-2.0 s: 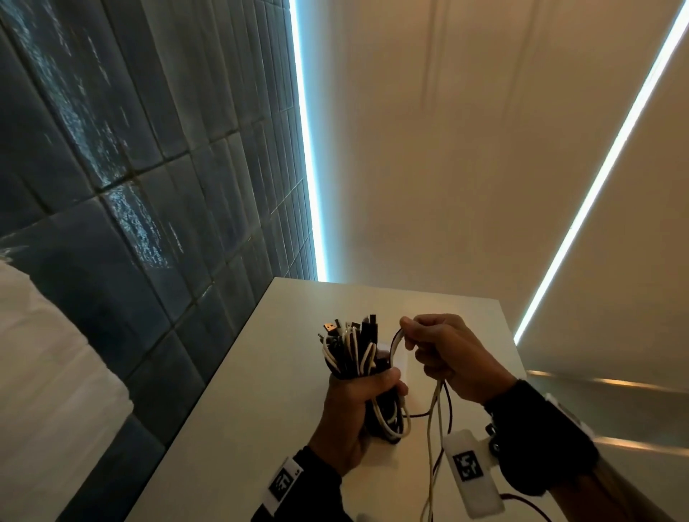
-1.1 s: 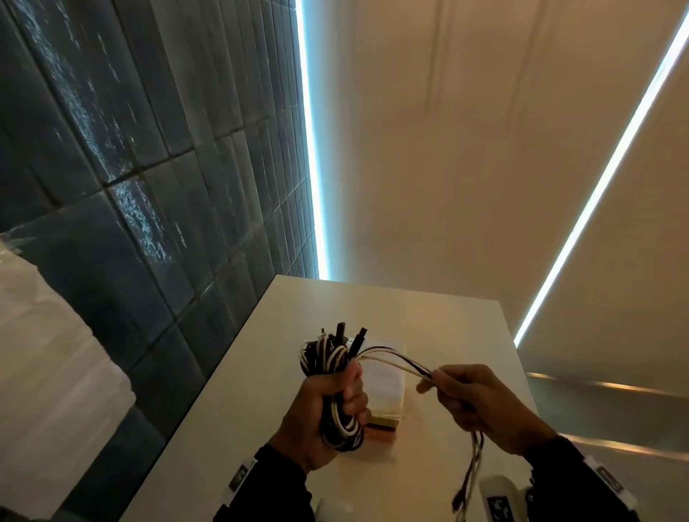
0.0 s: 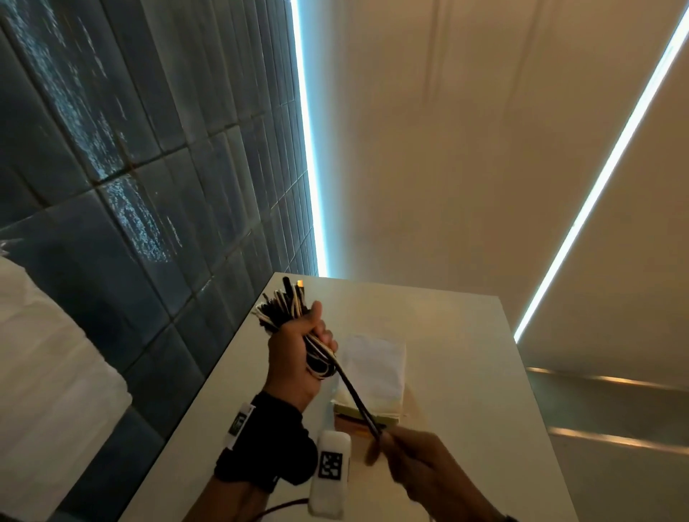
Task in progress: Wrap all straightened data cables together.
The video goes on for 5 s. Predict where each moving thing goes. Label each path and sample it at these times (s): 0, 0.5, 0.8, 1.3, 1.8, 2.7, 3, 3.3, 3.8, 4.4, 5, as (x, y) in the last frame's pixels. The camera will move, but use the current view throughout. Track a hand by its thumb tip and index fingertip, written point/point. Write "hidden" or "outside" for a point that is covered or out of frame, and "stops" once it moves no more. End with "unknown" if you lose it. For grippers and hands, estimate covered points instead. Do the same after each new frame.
bundle of black and white data cables: (301, 328) (327, 342) (351, 351) (370, 401) (364, 395) (358, 379) (352, 367) (318, 348) (353, 376) (361, 399) (342, 383)
left hand: (321, 308)/(314, 321) (351, 324)/(348, 334) (376, 330)/(375, 339) (403, 399)/(409, 395) (400, 399)/(397, 384) (382, 352)/(380, 364) (380, 342)/(384, 349) (342, 327)/(340, 337) (386, 367)/(382, 369) (395, 398)/(397, 381) (374, 371)/(369, 365)
right hand: (377, 431)/(371, 456) (377, 376)/(363, 409) (357, 422)/(354, 450) (404, 399)/(412, 411) (394, 348)/(408, 344) (394, 352)/(383, 353) (364, 377)/(362, 386) (362, 393)/(357, 398) (380, 432)/(390, 458) (401, 358)/(411, 371) (424, 353)/(411, 361)

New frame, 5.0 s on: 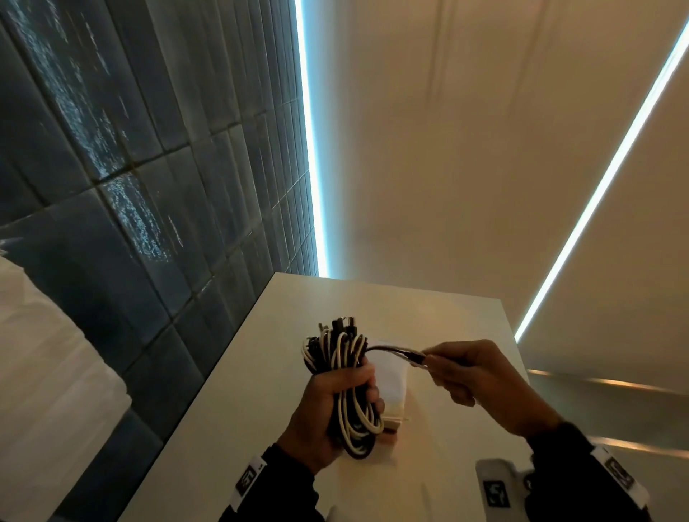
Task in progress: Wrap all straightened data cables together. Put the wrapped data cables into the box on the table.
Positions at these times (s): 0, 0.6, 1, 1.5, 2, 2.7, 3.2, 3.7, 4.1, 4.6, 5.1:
bundle of black and white data cables: (346, 387) (347, 373) (328, 376) (366, 402) (364, 420) (389, 398) (379, 403) (290, 446) (298, 467) (307, 491) (316, 513)
small reddish-brown box drawer: (385, 437) (385, 437) (385, 437) (385, 437) (385, 437) (385, 437) (385, 437) (385, 437) (349, 423) (348, 447) (354, 449)
left hand: (379, 376)/(374, 370) (378, 355)/(376, 360) (351, 353)/(351, 349) (401, 405)/(399, 385) (399, 427)/(396, 424) (421, 439)/(427, 399) (415, 424)/(417, 389) (299, 494)/(293, 473) unknown
right hand: (429, 358)/(416, 366) (373, 402)/(358, 391) (385, 442)/(378, 447) (403, 406)/(407, 407) (440, 320)/(441, 312) (379, 410)/(373, 357) (363, 418)/(372, 369) (361, 448)/(359, 453) (353, 437)/(360, 432) (346, 491)/(346, 500) (341, 487)/outside

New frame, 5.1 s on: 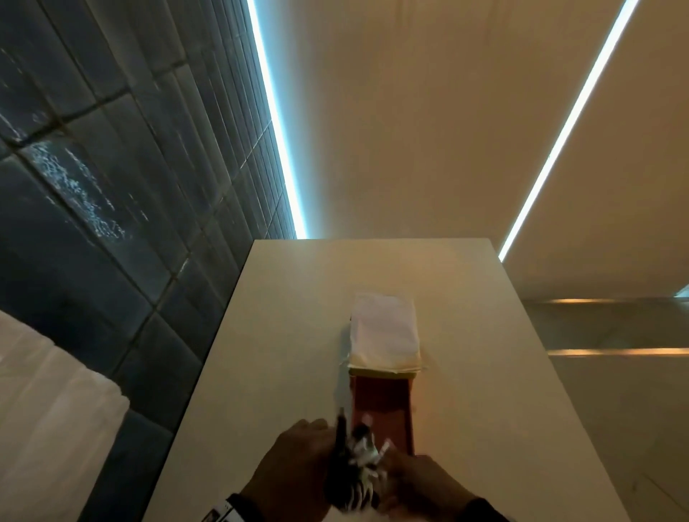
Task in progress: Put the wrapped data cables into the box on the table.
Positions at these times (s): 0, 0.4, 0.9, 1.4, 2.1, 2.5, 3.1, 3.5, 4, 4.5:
bundle of black and white data cables: (355, 474) (381, 493) (390, 425) (373, 412) (373, 414) (385, 411) (382, 408) stops
left hand: (334, 488)/(333, 475) (360, 471)/(373, 454) (360, 418)/(333, 382) (364, 423)/(359, 427) (369, 440)/(358, 407) (379, 439)/(379, 413) (367, 433)/(373, 406) (367, 438)/(360, 427) (389, 441)/(370, 426) (378, 427)/(371, 421)
right hand: (375, 444)/(377, 482) (354, 455)/(343, 440) (381, 421)/(369, 436) (363, 407)/(366, 408) (386, 392)/(391, 409) (417, 439)/(416, 437) (379, 438)/(391, 433) (394, 436)/(399, 438) (397, 431)/(406, 425) (387, 435)/(403, 430)

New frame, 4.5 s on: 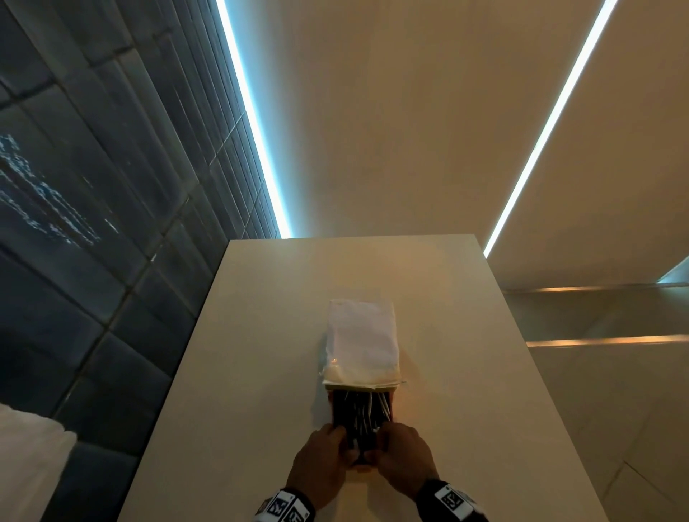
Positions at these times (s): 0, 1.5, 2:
bundle of black and white data cables: (361, 420) (359, 399) hidden
small reddish-brown box drawer: (362, 429) (359, 407) (361, 397)
left hand: (355, 445)/(349, 437) (351, 409)/(327, 378) (342, 392)/(330, 379)
right hand: (364, 455)/(380, 449) (363, 418)/(382, 391) (376, 394)/(385, 378)

